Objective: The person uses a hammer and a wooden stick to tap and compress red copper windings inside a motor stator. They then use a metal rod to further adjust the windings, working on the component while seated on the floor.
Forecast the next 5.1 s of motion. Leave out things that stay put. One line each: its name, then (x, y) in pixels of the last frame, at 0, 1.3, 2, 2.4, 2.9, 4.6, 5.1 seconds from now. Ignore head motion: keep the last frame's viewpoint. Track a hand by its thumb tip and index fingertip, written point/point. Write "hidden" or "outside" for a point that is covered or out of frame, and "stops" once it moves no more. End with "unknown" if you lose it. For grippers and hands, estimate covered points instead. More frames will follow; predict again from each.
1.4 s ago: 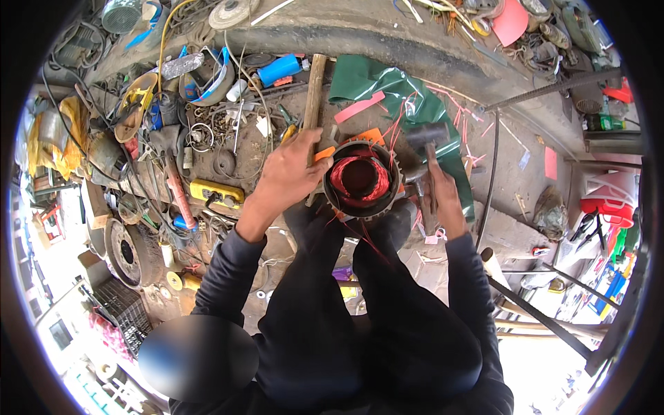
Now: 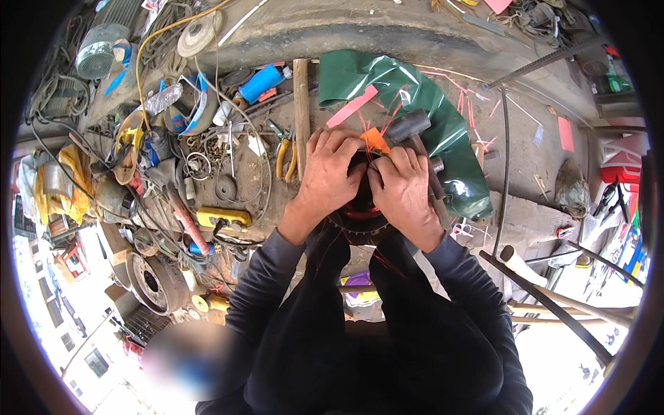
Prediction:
motor stator with red copper windings: (361, 197) (390, 190) (362, 193) (359, 192) (362, 182) stops
flat tapered wooden stick: hidden hidden hidden hidden (479, 150) (417, 175) (413, 178)
left hand: (359, 163)/(362, 147) (277, 142)/(304, 144) (357, 195)/(360, 185) (359, 199)/(365, 195) (354, 197)/(360, 191) (386, 226)/(376, 194) (387, 225)/(376, 190)
right hand: (373, 171)/(379, 169) (481, 140)/(488, 144) (476, 144)/(485, 155) (474, 153)/(483, 156) (459, 156)/(460, 157) (392, 149)/(402, 160) (390, 151)/(399, 168)

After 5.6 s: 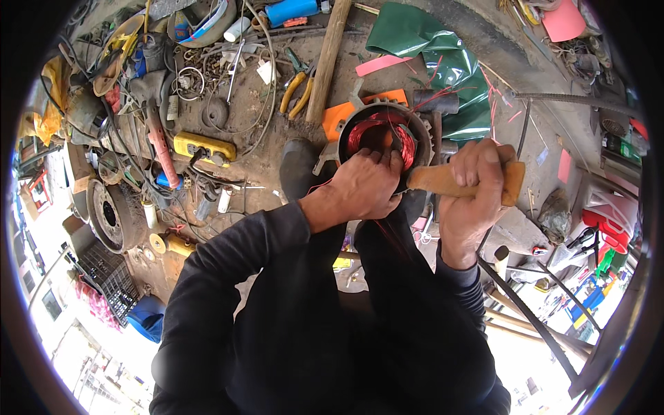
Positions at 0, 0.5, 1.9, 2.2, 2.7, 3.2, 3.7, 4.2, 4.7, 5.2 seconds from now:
motor stator with red copper windings: (384, 143) (378, 141) (386, 150) (384, 149) (382, 149) (381, 140) (383, 148) (380, 147) (377, 129) (373, 130)
flat tapered wooden stick: (464, 181) (444, 135) (448, 113) (429, 133) (406, 121) (457, 137) (516, 162) (421, 184) (479, 102) (520, 243)
left hand: (396, 194)/(389, 156) (393, 195)/(388, 161) (373, 126)/(353, 85) (374, 124)/(352, 87) (375, 117)/(352, 92) (373, 122)/(351, 96) (370, 121)/(343, 82) (366, 85)/(368, 85) (319, 165)/(317, 147) (365, 198)/(379, 167)
right hand: (489, 154)/(484, 158) (431, 99)/(438, 118) (465, 104)/(411, 109) (447, 127)/(406, 119) (413, 120)/(392, 127) (401, 145)/(384, 144) (565, 196)/(518, 157) (406, 176)/(418, 172) (411, 83)/(417, 82) (561, 227)/(541, 236)

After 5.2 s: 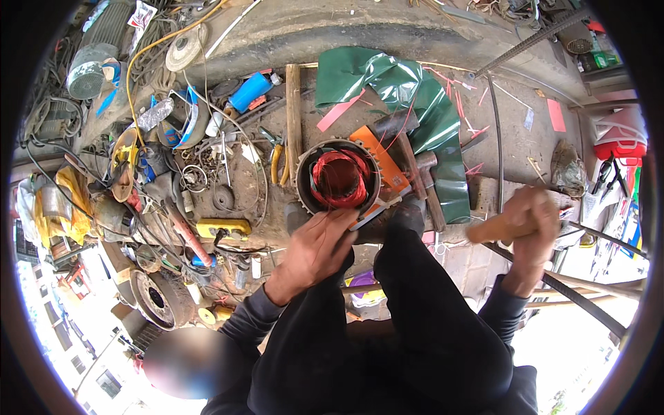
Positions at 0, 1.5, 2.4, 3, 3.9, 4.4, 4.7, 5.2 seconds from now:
flat tapered wooden stick: (505, 226) (406, 203) (366, 213) (381, 199) (318, 186) (383, 225) (376, 177) (373, 171)
left hand: (353, 236)/(352, 207) (355, 206)/(335, 148) (360, 217)/(349, 189) (358, 219)/(352, 189) (353, 218)/(346, 190) (350, 218)/(345, 192) (377, 220)/(351, 183) (374, 208)/(353, 176)
right hand: (543, 191)/(528, 209) (414, 177)/(429, 175) (366, 202)/(397, 204) (376, 169)/(397, 181) (303, 185)/(334, 184) (379, 203)/(399, 193) (391, 154)/(375, 138) (412, 131)/(393, 143)

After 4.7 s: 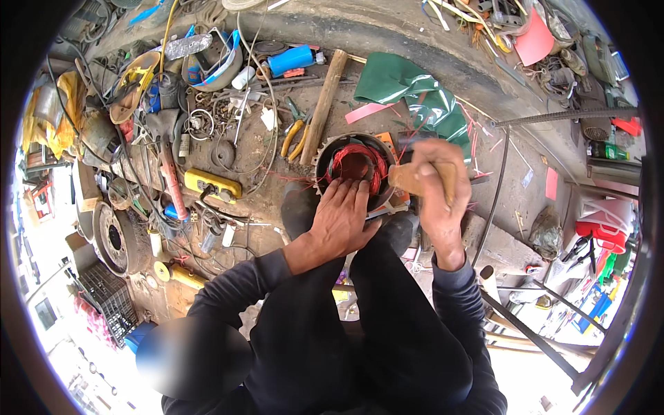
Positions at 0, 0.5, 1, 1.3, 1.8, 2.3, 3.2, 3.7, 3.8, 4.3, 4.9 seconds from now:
flat tapered wooden stick: (420, 181) (418, 172) (368, 193) (405, 141) (457, 139) (432, 134) (403, 119) stops
left hand: (375, 222)/(364, 180) (376, 210)/(365, 174) (374, 216)/(368, 181) (367, 217)/(368, 184) (302, 207)/(307, 200) (333, 163)/(338, 147) (293, 69)/(320, 68) (357, 137)/(360, 125) (357, 137)/(359, 129) (348, 106)/(351, 107) (341, 106)/(351, 104)
right hand: (426, 166)/(420, 147) (453, 153)/(430, 156) (377, 177)/(369, 181) (435, 113)/(393, 127) (531, 123)/(489, 125) (479, 130)/(470, 124) (384, 163)/(381, 152) (373, 151)/(369, 140) (380, 138)/(378, 129) (388, 119)/(383, 118) (395, 159)/(377, 140)

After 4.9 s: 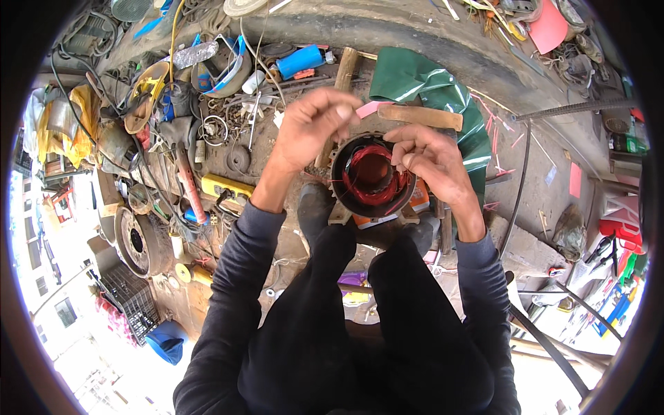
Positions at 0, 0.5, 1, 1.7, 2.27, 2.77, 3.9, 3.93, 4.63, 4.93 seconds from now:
motor stator with red copper windings: (372, 176) (372, 176) (379, 176) stops
left hand: (348, 107)/(359, 104) (358, 137)/(379, 120) (345, 175)/(369, 162) (375, 122)/(380, 122) (362, 80)/(368, 72) (342, 149)/(344, 142) (352, 148)/(355, 142) (352, 148)/(356, 141) (349, 149)/(353, 144) (361, 155)/(376, 148)
right hand: (408, 160)/(389, 141) (423, 128)/(412, 125) (436, 126)/(418, 125) (445, 125)/(425, 127) (501, 123)/(480, 111) (436, 165)/(435, 156) (438, 172)/(438, 171) (436, 172)/(436, 171) (404, 176)/(409, 168) (394, 163)/(395, 151)

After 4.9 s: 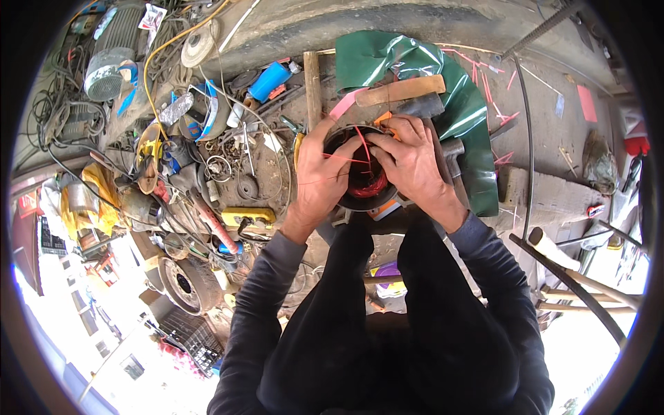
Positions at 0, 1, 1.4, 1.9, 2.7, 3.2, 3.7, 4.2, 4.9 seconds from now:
long metal forceps with ring handles: hidden hidden hidden hidden (467, 226) (455, 222) (477, 261) (569, 315) (257, 198)
left hand: (344, 152)/(355, 141) (338, 197)/(344, 180) (347, 183)/(344, 176) (348, 184)/(346, 179) (336, 177)/(339, 168) (250, 223)/(255, 210) (274, 183)/(282, 162) (296, 145)/(313, 136) (229, 179)/(258, 178)
right hand: (379, 149)/(374, 137) (391, 182)/(389, 167) (385, 179)/(386, 169) (389, 174)/(393, 170) (457, 230)/(459, 226) (449, 237)/(454, 232) (474, 291)/(474, 288) (516, 384)/(528, 356) (388, 300)/(383, 274)

